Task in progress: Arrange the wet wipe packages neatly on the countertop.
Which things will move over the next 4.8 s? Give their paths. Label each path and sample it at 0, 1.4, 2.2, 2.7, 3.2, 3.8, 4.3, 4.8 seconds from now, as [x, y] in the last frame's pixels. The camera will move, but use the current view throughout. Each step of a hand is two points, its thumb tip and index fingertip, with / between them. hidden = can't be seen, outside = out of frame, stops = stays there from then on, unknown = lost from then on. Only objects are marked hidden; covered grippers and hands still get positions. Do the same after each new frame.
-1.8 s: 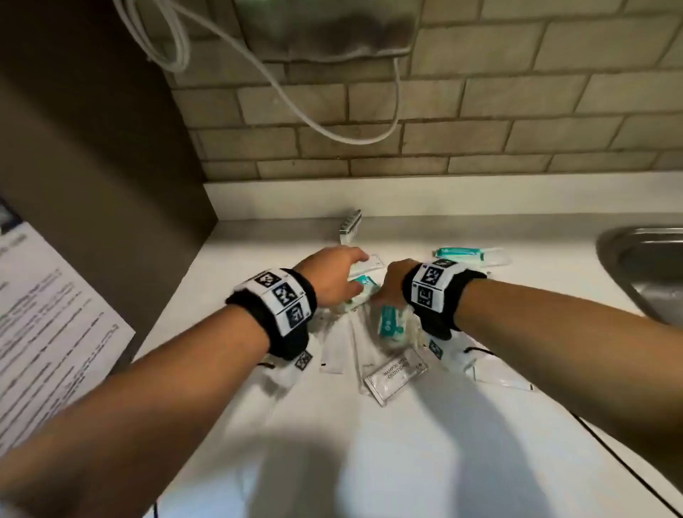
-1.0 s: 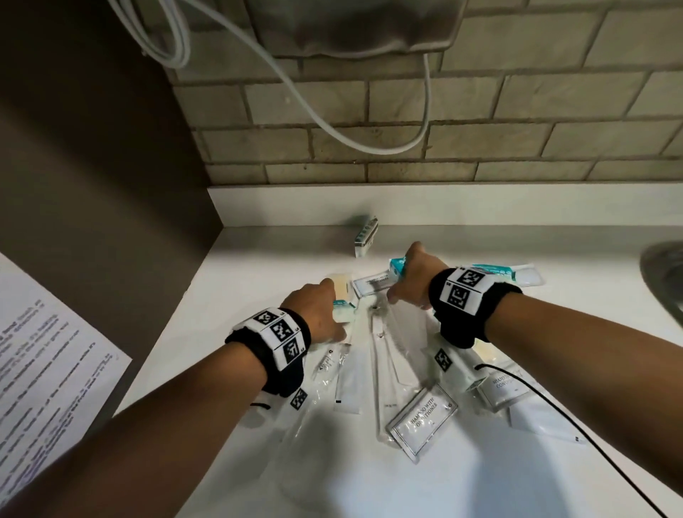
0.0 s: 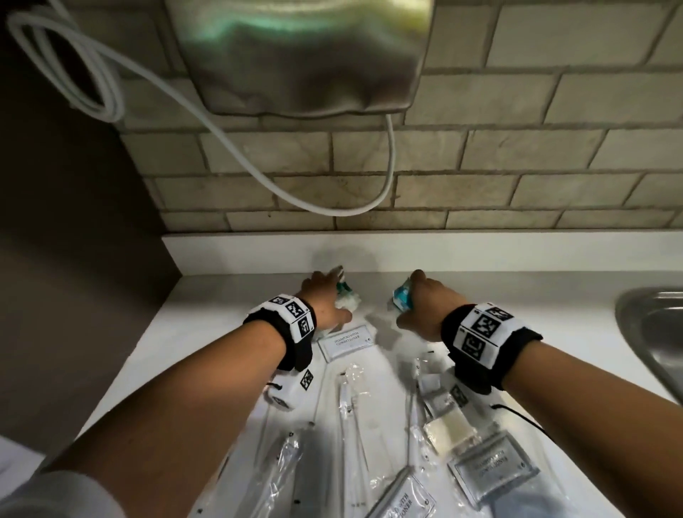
teal wet wipe pack: [347, 299] [161, 432] [148, 457] [161, 472] [123, 472] stops
teal wet wipe pack: [402, 298] [206, 330] [203, 347] [196, 355] [196, 347] [210, 340] [212, 328] [182, 343]
teal wet wipe pack: hidden [198, 348] [194, 362] [188, 370] [190, 361] [204, 352] [209, 345] [188, 368]
teal wet wipe pack: [343, 283] [189, 411] [165, 418] [179, 424] [157, 392] [160, 376] [188, 375] [178, 399]
left hand: [351, 317]/[339, 266] [144, 459]/[178, 406] [158, 423]/[162, 369] [160, 510]/[184, 430] [161, 405]/[119, 412] [177, 426]/[144, 392] [198, 388]/[197, 353] [175, 379]/[185, 370]
right hand: [398, 318]/[410, 287] [207, 362]/[229, 314] [198, 375]/[227, 323] [193, 383]/[220, 329] [192, 377]/[222, 326] [206, 367]/[234, 319] [224, 358]/[230, 312] [205, 364]/[195, 332]

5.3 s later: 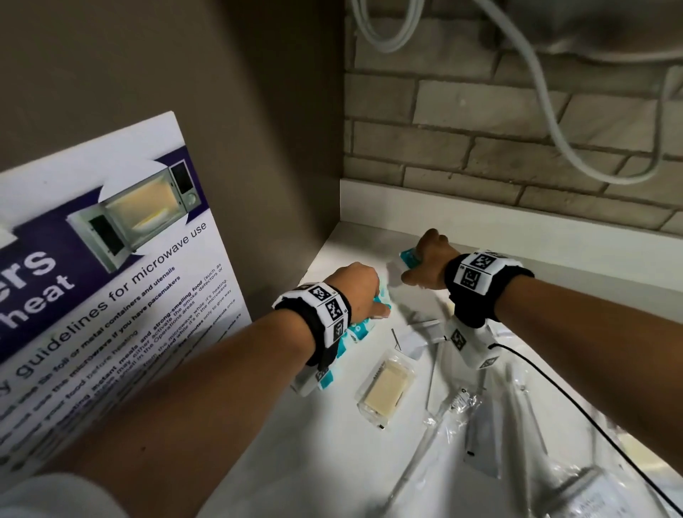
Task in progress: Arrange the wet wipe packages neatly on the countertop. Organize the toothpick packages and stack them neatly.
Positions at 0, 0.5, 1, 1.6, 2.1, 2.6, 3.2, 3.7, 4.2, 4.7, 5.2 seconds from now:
teal wet wipe pack: [323, 377] [323, 377] [323, 377] [323, 377] [323, 377] [314, 355] [313, 340] [281, 331] stops
teal wet wipe pack: [410, 257] [376, 282] [352, 278] [316, 263] [331, 263] stops
teal wet wipe pack: [368, 304] [368, 307] [356, 296] [337, 285] [322, 277] stops
teal wet wipe pack: [355, 321] [352, 318] [350, 316] [331, 302] [321, 299] [312, 295] stops
white toothpick packet: [417, 334] hidden hidden hidden hidden hidden hidden [424, 329] [409, 324] [422, 320] [479, 329]
cream bar in clear wrapper: [386, 390] [386, 390] [386, 390] [386, 390] [386, 390] [386, 390] [386, 390] [383, 399] [383, 372] [392, 369] [403, 377]
left hand: [390, 310]/[370, 295] [362, 332]/[353, 302] [344, 325]/[339, 301] [325, 313]/[316, 303] [333, 327]/[321, 289] [321, 365]/[301, 335] [319, 353]/[300, 327] [412, 399]/[378, 361] [385, 407]/[378, 364] [397, 383]/[396, 348] [407, 392]/[408, 335]
right hand: [402, 279]/[425, 249] [365, 289]/[378, 280] [353, 288]/[349, 268] [320, 275]/[322, 261] [325, 304]/[320, 286] [325, 323]/[320, 302] [333, 320]/[318, 301] [439, 347]/[426, 321] [423, 339]/[398, 315] [442, 333]/[442, 317] [498, 356]/[514, 354]

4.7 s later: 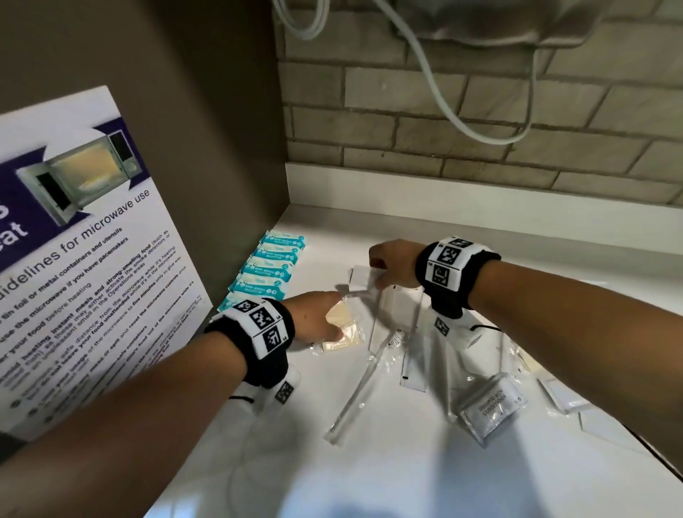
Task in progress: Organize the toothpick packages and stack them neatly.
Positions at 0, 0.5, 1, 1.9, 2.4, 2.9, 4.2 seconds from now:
white toothpick packet: [365, 280] [411, 280] [475, 316] [482, 315] [484, 301] [508, 335] [544, 289]
white toothpick packet: [415, 363] [415, 363] [424, 366] [451, 323] [464, 319] [472, 283] [500, 282]
left hand: [343, 331]/[342, 304] [352, 338]/[352, 292] [433, 407]/[426, 343] [431, 294]/[437, 313] [461, 314]/[454, 315] [474, 288]/[473, 287] [519, 289]/[528, 275]
right hand: [378, 285]/[378, 272] [420, 293]/[431, 288] [467, 323]/[482, 310] [506, 309]/[521, 309] [503, 315]/[514, 313] [517, 342]/[516, 333] [566, 315]/[556, 292]

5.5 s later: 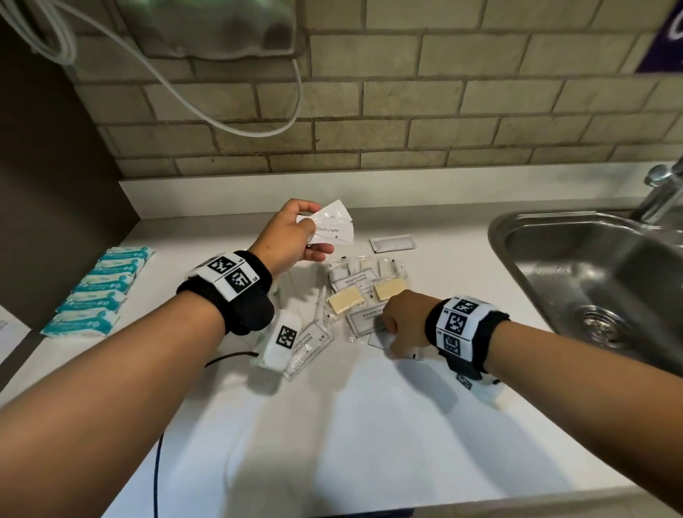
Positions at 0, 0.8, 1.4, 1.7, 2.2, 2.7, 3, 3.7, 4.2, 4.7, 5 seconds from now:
white toothpick packet: [330, 225] [306, 225] [295, 263] [269, 277] [219, 265] [172, 274] [164, 272] [253, 235] [294, 222] [326, 226] [333, 229]
white toothpick packet: [386, 342] [348, 250] [333, 244] [310, 197] [244, 233] [190, 256] [173, 260] [263, 231] hidden hidden hidden
white toothpick packet: hidden hidden [328, 272] [293, 234] [226, 277] [175, 282] hidden hidden hidden hidden hidden
cream bar in clear wrapper: [345, 300] [345, 300] [345, 300] [345, 300] [345, 300] [345, 300] [345, 300] [345, 300] [335, 301] [396, 288] [385, 292]
left hand: [309, 226]/[320, 210] [284, 228]/[298, 213] [277, 263]/[292, 249] [253, 276]/[272, 266] [221, 264]/[227, 256] [171, 269]/[179, 255] [168, 261]/[182, 251] [258, 227]/[267, 226] [289, 220]/[288, 209] [323, 223]/[322, 212] [327, 226]/[328, 214]
right hand: [404, 346]/[405, 343] [340, 282]/[349, 266] [332, 272]/[334, 266] [304, 220]/[303, 212] [233, 257]/[248, 243] [220, 273]/[202, 236] [204, 276]/[185, 236] [271, 253]/[264, 231] [350, 304]/[329, 297] [399, 297]/[390, 280] [388, 296]/[377, 282]

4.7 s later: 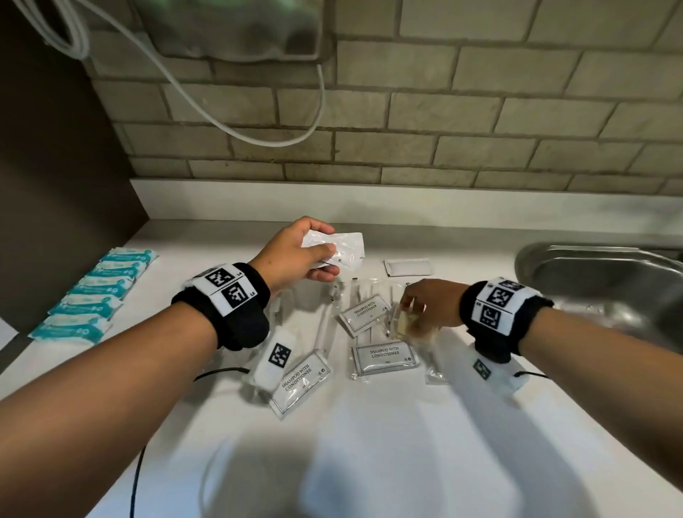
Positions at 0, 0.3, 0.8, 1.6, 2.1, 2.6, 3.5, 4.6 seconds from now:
white toothpick packet: [337, 250] [344, 254] [264, 216] [151, 233] [145, 231] [134, 244] [151, 253] [151, 243]
cream bar in clear wrapper: [186, 343] [186, 343] [186, 343] [186, 343] [186, 343] [186, 343] [167, 358] hidden
cream bar in clear wrapper: [409, 320] [397, 323] [382, 307] [248, 271] [208, 266] [171, 332] [160, 350] [151, 326]
left hand: [334, 246]/[334, 233] [338, 250]/[341, 236] [257, 215]/[257, 199] [143, 231]/[148, 218] [137, 230]/[140, 217] [125, 243]/[128, 229] [137, 248]/[144, 238] [132, 240]/[143, 227]
right hand: [412, 333]/[404, 312] [399, 330]/[389, 312] [391, 306]/[383, 291] [234, 286]/[257, 263] [207, 279]/[208, 258] [165, 338]/[167, 318] [166, 353]/[158, 323] [154, 335]/[158, 315]

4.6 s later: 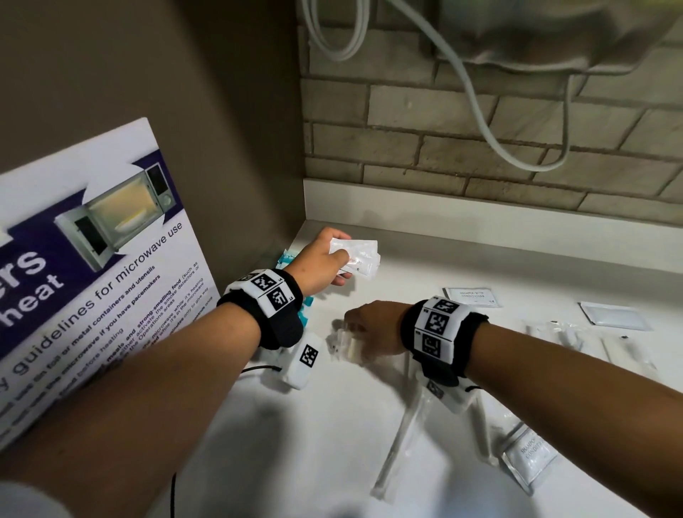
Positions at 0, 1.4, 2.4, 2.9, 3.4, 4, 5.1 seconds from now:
white toothpick packet: [357, 257] [370, 290] [373, 292] [372, 279] [371, 274] [375, 278] [375, 278]
cream bar in clear wrapper: hidden [367, 355] [367, 355] [367, 355] [367, 355] [367, 355] [356, 338]
cream bar in clear wrapper: [347, 344] [366, 345] [366, 345] [366, 345] [366, 345] [366, 345] [356, 332]
left hand: [342, 253]/[349, 240] [361, 292]/[366, 284] [353, 283]/[359, 282] [355, 270]/[360, 265] [356, 264]/[360, 266] [367, 292]/[367, 280] [353, 357]/[350, 325]
right hand: [360, 358]/[354, 334] [379, 298]/[380, 288] [394, 296]/[388, 289] [392, 290]/[394, 287] [393, 282]/[395, 284] [370, 323]/[381, 300] [376, 351]/[372, 335]

